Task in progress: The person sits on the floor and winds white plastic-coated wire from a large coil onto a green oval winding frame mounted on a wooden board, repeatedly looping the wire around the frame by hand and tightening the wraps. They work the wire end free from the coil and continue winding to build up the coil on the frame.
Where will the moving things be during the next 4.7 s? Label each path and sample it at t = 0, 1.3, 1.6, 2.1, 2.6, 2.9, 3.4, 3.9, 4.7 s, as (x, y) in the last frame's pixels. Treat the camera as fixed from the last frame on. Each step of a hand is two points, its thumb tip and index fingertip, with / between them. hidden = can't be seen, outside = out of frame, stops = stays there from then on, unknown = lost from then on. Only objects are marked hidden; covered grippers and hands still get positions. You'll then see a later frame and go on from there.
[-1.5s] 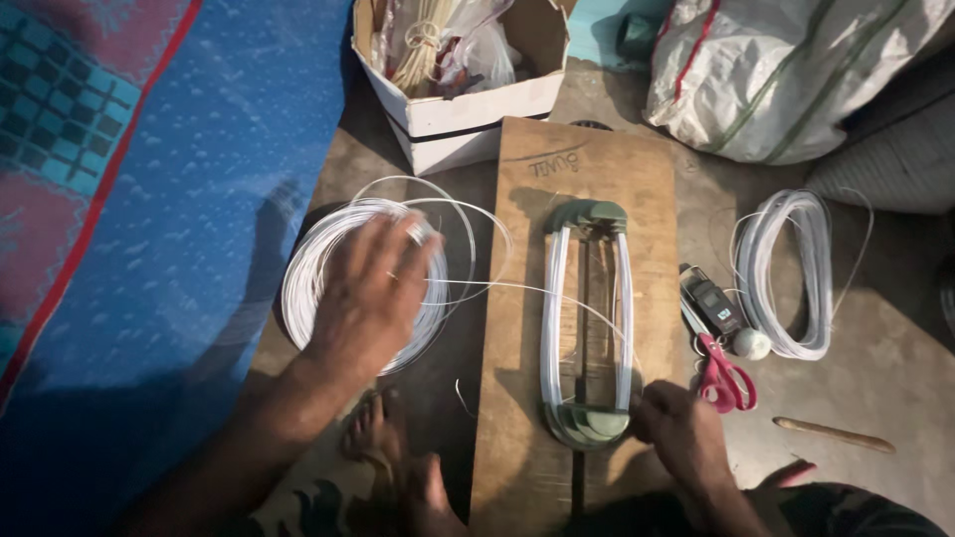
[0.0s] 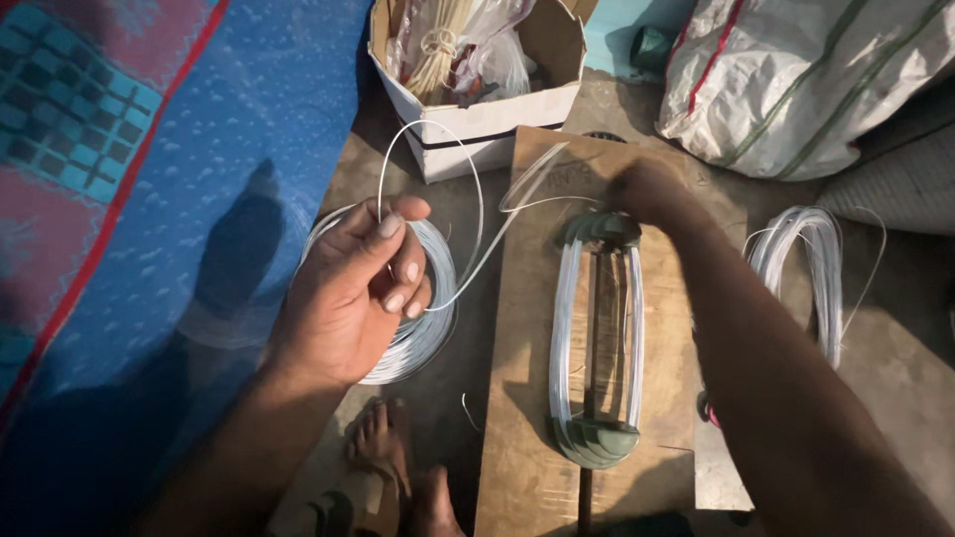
white plastic-coated wire strand: (485, 254) (503, 425) (527, 436) (531, 127) (468, 195) (353, 409) (458, 400) (551, 255) (522, 272)
left hand: (386, 228)/(415, 215) (427, 286)/(456, 281) (442, 330)/(478, 312) (440, 346)/(456, 290) (362, 296)/(355, 273) (305, 248)/(305, 232) (411, 248)/(378, 187) (496, 333)/(490, 344) (474, 336)/(474, 330)
right hand: (606, 203)/(611, 205) (671, 422)/(659, 408) (682, 426)/(677, 411) (663, 257)/(670, 267) (566, 218)/(581, 198) (536, 350)/(532, 342) (618, 519)/(615, 494) (671, 268)/(686, 277) (550, 234)/(553, 223)

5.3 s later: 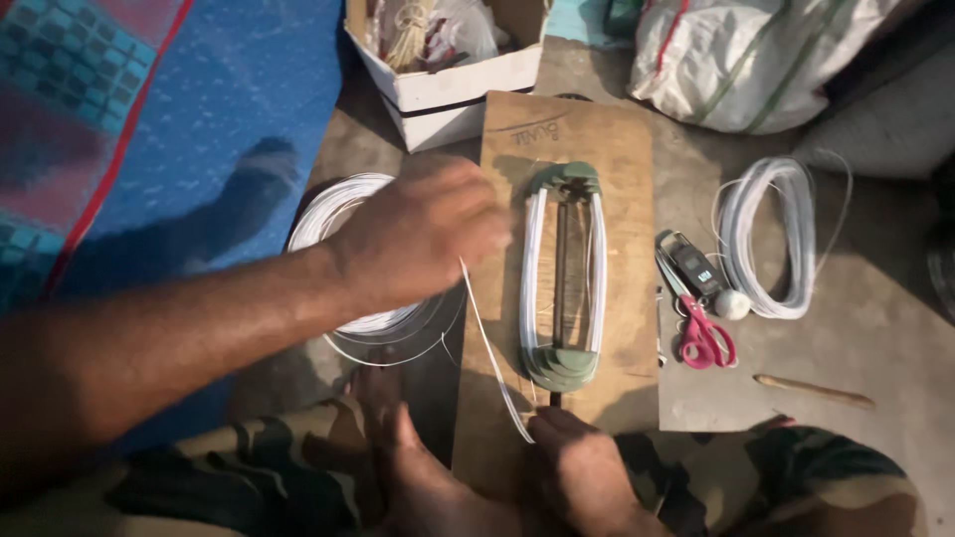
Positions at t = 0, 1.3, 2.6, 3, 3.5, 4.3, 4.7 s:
white plastic-coated wire strand: (492, 355) (522, 200) (487, 363) (551, 220) (510, 209) (477, 285) (445, 251)
left hand: (495, 250)/(497, 232) (448, 298)/(436, 286) (445, 276)/(443, 272) (467, 179)/(435, 197) (463, 284)/(458, 290) (473, 293)/(466, 295) (404, 154)/(409, 157)
right hand: (540, 458)/(535, 437) (617, 169)/(631, 171) (544, 465)/(533, 421) (637, 323)/(646, 336) (604, 173)/(606, 188) (488, 325)/(496, 307) (484, 351)/(487, 342)

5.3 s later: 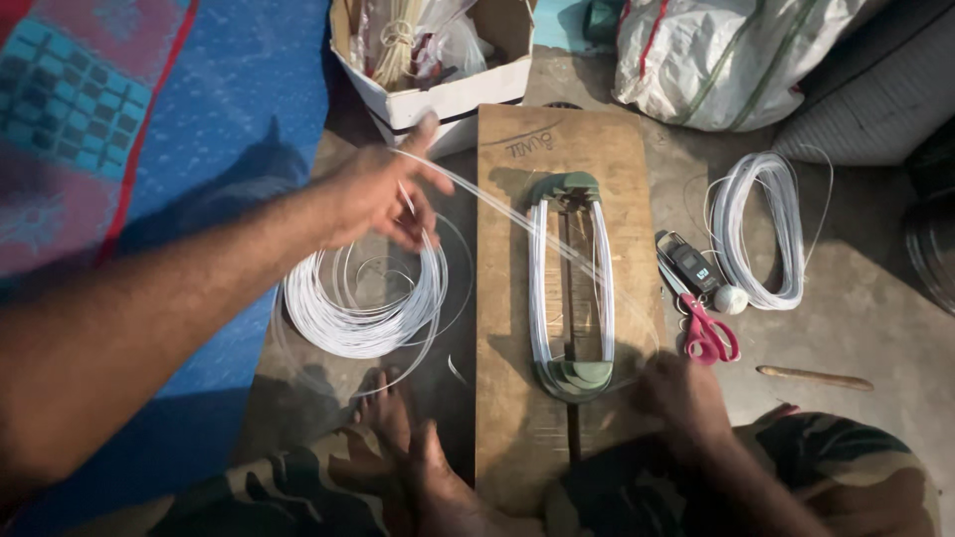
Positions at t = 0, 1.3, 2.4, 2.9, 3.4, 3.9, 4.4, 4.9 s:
white plastic-coated wire strand: (522, 221) (486, 261) (454, 186) (518, 241) (534, 189) (494, 182) (445, 324) (542, 214)
left hand: (424, 125)/(440, 189) (407, 70)/(438, 119) (411, 76)/(412, 64) (433, 112)/(449, 175) (483, 226)/(491, 206) (436, 210)/(445, 213) (469, 124)/(452, 99) (469, 271)/(443, 264)
right hand: (644, 367)/(647, 376) (601, 429)/(607, 434) (511, 269)/(515, 277) (630, 386)/(639, 392) (614, 192)/(627, 193) (539, 180)/(545, 168) (557, 453)/(541, 409) (639, 287)/(650, 296)

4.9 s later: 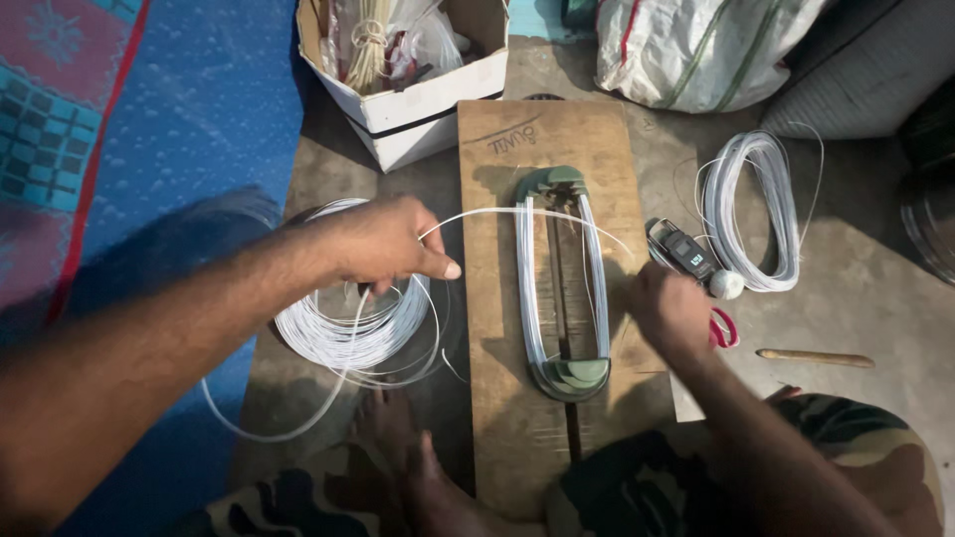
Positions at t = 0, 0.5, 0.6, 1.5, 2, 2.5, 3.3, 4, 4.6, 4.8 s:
white plastic-coated wire strand: (530, 210) (479, 139) (462, 140) (527, 234) (488, 136) (409, 284) (527, 171) (456, 262) (534, 240) (531, 216)
left hand: (456, 276)/(430, 269) (394, 147)/(394, 141) (382, 150)/(386, 138) (467, 285)/(442, 290) (399, 166)/(401, 154) (388, 81)/(379, 63) (461, 240)/(458, 221) (441, 167)/(449, 151) (474, 282)/(447, 289) (454, 266)/(441, 270)
right hand: (633, 277)/(645, 285) (542, 155)/(552, 158) (507, 165)/(528, 155) (631, 292)/(645, 299) (554, 160)/(562, 170) (531, 424)/(498, 380) (613, 188)/(626, 193) (525, 333)/(524, 332) (636, 303)/(642, 312) (632, 232)/(646, 236)

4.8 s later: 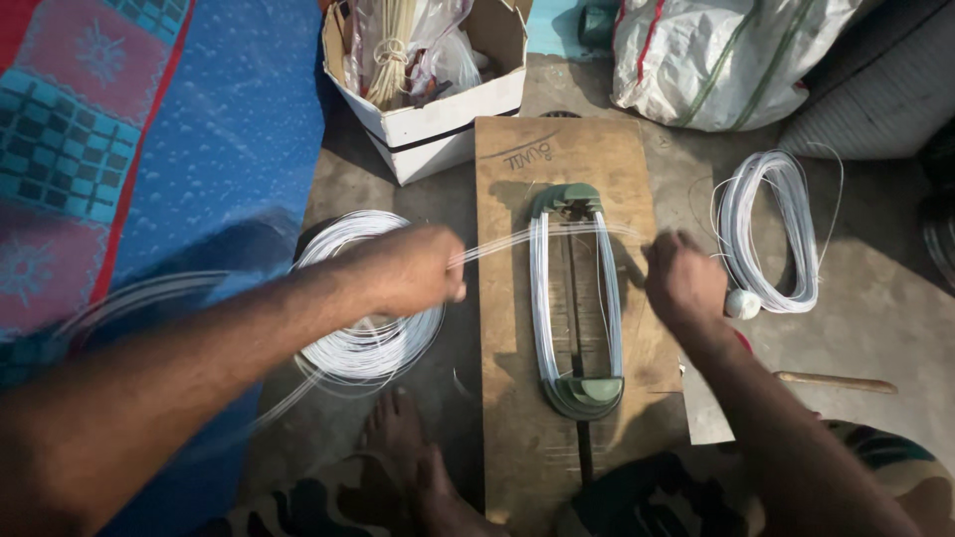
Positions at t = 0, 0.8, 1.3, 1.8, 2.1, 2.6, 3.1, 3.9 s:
white plastic-coated wire strand: (545, 231) (475, 245) (509, 259) (535, 210) (516, 141) (436, 274) (553, 212) (456, 244)
left hand: (468, 280)/(455, 283) (444, 172)/(446, 168) (441, 115)/(452, 170) (441, 257)/(436, 241) (421, 209)/(423, 211) (434, 96)/(418, 87) (477, 260)/(441, 279) (383, 315)/(389, 313)
right hand: (646, 249)/(660, 253) (511, 305)/(527, 306) (618, 424)/(627, 421) (628, 242)/(644, 243) (576, 178)/(584, 190) (526, 412)/(498, 368) (658, 339)/(668, 357) (516, 192)/(522, 188)

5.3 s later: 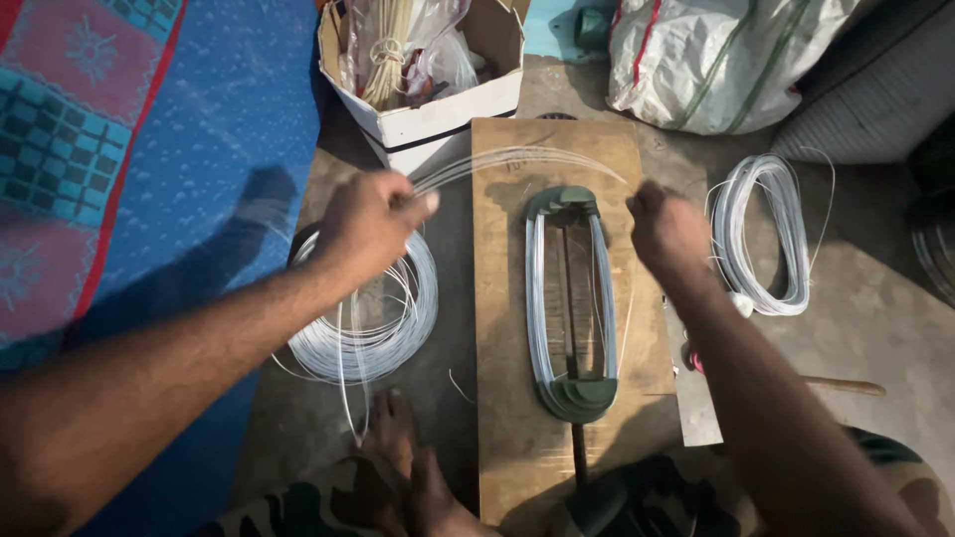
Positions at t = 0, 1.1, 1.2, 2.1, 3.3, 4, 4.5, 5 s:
white plastic-coated wire strand: (522, 154) (384, 486) (401, 479) (488, 192) (445, 314) (535, 180) (464, 187) (454, 321)
left hand: (434, 202)/(415, 219) (385, 299)/(398, 298) (393, 282)/(409, 285) (403, 292)/(397, 258) (443, 114)/(467, 130) (456, 160)/(471, 180) (436, 56)/(468, 81) (443, 82)/(466, 106)
right hand: (628, 199)/(641, 200) (557, 505)/(552, 471) (570, 506)/(543, 454) (620, 210)/(634, 214) (527, 433)/(510, 408) (639, 290)/(641, 295) (546, 179)/(552, 177) (529, 461)/(511, 431)

